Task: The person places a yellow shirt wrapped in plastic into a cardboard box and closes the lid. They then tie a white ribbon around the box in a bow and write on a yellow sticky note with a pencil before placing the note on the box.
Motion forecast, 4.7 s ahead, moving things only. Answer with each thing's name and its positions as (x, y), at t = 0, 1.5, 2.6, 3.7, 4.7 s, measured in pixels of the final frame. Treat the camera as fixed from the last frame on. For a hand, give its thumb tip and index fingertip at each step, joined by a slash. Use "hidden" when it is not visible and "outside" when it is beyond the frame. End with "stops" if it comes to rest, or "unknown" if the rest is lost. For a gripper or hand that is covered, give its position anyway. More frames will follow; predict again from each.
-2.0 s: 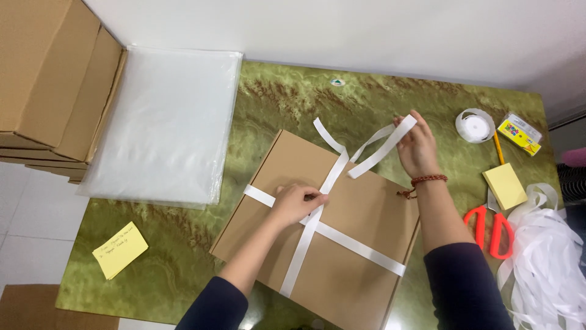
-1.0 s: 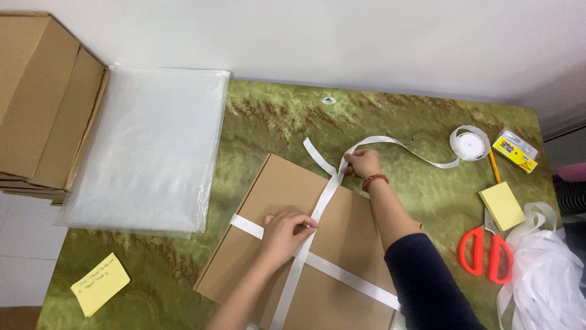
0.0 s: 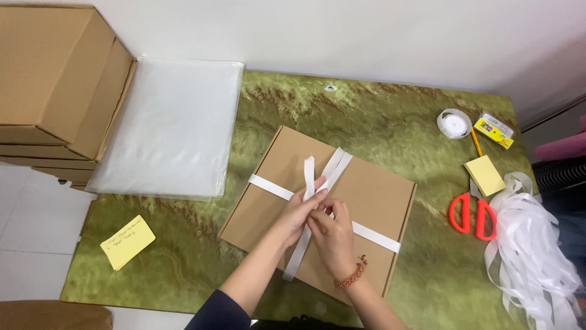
white ribbon strip: (314, 202) (313, 203) (304, 192) (302, 187) (308, 186)
left hand: (327, 192)/(326, 178) (315, 238)/(316, 233) (306, 201)/(314, 193) (299, 191)/(306, 185) (298, 187)/(306, 181)
right hand: (307, 216)/(308, 213) (301, 168)/(303, 161) (288, 214)/(289, 212) (324, 192)/(324, 187) (318, 197)/(315, 179)

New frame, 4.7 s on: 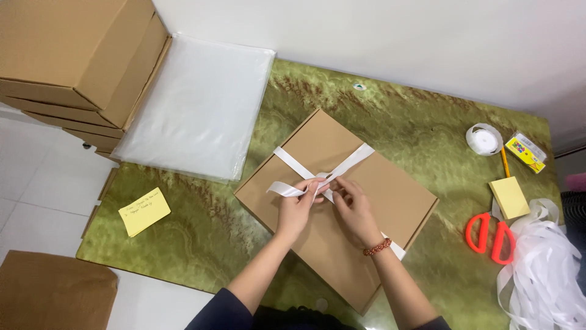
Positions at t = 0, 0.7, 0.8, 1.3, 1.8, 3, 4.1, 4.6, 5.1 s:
white ribbon strip: (324, 183) (321, 185) (320, 185) (321, 186) (320, 184) (320, 190) (320, 193) (325, 200) (328, 203)
left hand: (315, 183)/(324, 178) (318, 183)/(318, 192) (321, 184)/(320, 194) (321, 186)/(321, 194) (319, 190)/(322, 194) (312, 214)/(310, 211) (311, 221)/(311, 224) (305, 228)/(307, 229) (315, 235)/(318, 239)
right hand: (333, 196)/(332, 178) (321, 196)/(306, 172) (318, 201)/(300, 182) (318, 198)/(305, 194) (316, 181)/(313, 186) (331, 172)/(326, 171) (344, 165)/(339, 167) (339, 169)/(345, 161) (339, 165)/(343, 164)

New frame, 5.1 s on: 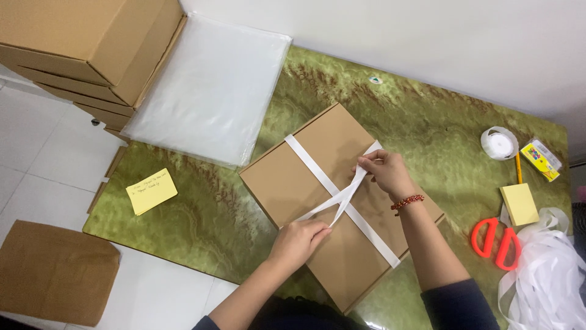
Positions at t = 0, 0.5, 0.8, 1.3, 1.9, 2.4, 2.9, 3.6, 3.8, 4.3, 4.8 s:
white ribbon strip: (341, 198) (339, 199) (341, 204) (339, 200) (333, 203) (327, 203) (335, 198) (334, 191) (333, 190) (332, 200) (332, 200)
left hand: (325, 229)/(328, 233) (325, 233)/(318, 240) (322, 235)/(316, 239) (322, 229)/(312, 238) (320, 241)/(312, 248) (342, 252)/(332, 250) (338, 239)/(330, 230) (306, 171)/(303, 171) (298, 172)/(296, 171) (287, 197)/(282, 197) (225, 173)/(208, 164)
right hand: (354, 161)/(358, 160) (364, 167)/(370, 160) (363, 171)/(361, 168) (365, 158)/(361, 157) (368, 158)/(373, 158) (293, 172)/(293, 174) (345, 206)/(354, 203) (352, 206)/(354, 202) (356, 197)/(356, 194) (359, 211)/(351, 193) (360, 215)/(338, 203)

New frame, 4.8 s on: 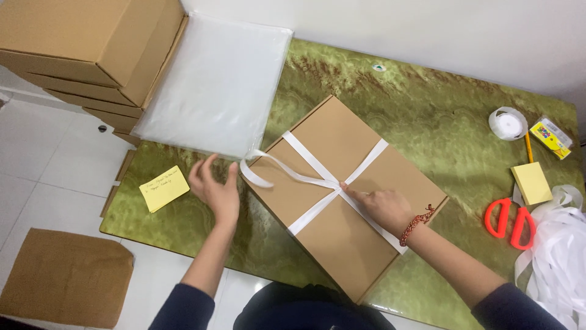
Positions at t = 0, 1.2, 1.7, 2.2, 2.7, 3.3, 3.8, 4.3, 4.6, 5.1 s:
cardboard box: (343, 196) (394, 192) (390, 192) (393, 192) (396, 189) (403, 188) stops
white ribbon strip: (341, 187) (389, 189) (388, 189) (395, 191) (391, 187) (397, 188) (396, 185) (401, 180) stops
left hand: (234, 165)/(216, 157) (325, 228)/(317, 225) (370, 194)/(364, 192) (371, 195)/(363, 195) (368, 194)/(360, 197) (383, 158)/(376, 170) (391, 148)/(394, 157) (398, 173)/(403, 167) (397, 174)/(396, 168) (407, 172)/(408, 169)
right hand: (370, 200)/(347, 190) (423, 202)/(395, 188) (419, 204)/(392, 188) (423, 189)/(425, 186) (415, 179)/(418, 181) (427, 189)/(422, 196) (424, 180)/(416, 182) (413, 177)/(410, 171) (407, 177)/(405, 169) (403, 178)/(403, 165)

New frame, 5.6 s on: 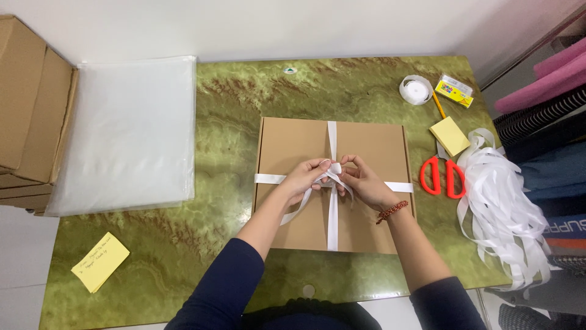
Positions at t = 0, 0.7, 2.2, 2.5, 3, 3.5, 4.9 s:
left hand: (333, 161)/(337, 162) (327, 177)/(333, 176) (327, 176)/(328, 181) (330, 178)/(330, 183) (321, 182)/(326, 179) (331, 181)/(329, 184) (311, 187)/(317, 195)
right hand: (338, 176)/(340, 164) (345, 167)/(344, 162) (338, 174)/(338, 177) (342, 171)/(341, 174) (346, 167)/(341, 172) (348, 168)/(345, 172) (346, 172)/(343, 174)

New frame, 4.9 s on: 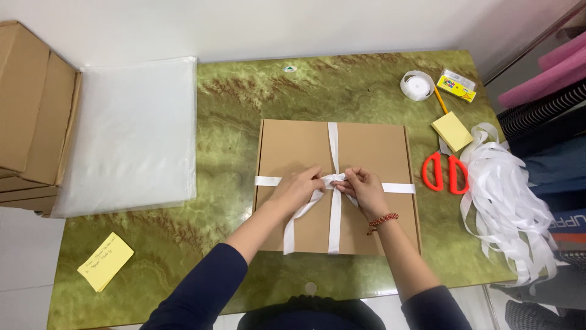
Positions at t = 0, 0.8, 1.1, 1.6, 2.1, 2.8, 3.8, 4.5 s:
cardboard box: (334, 185) (334, 185) (334, 185) (334, 185) (334, 185) (331, 189) (316, 189) (323, 176)
yellow sticky note pad: (451, 131) (451, 131) (451, 131) (451, 131) (451, 131) (451, 131) (451, 131) (440, 127)
left hand: (312, 186)/(317, 195) (314, 173)/(313, 176) (314, 178)/(314, 181) (329, 180)/(325, 177) (326, 185)/(323, 186) (290, 213)/(287, 193) (399, 164)/(386, 144) (412, 161)/(400, 142)
right hand: (347, 171)/(344, 173) (363, 169)/(360, 173) (374, 170)/(369, 176) (352, 173)/(355, 173) (359, 170)/(360, 172) (393, 199)/(414, 183) (452, 175)/(445, 170) (430, 138)/(442, 125)

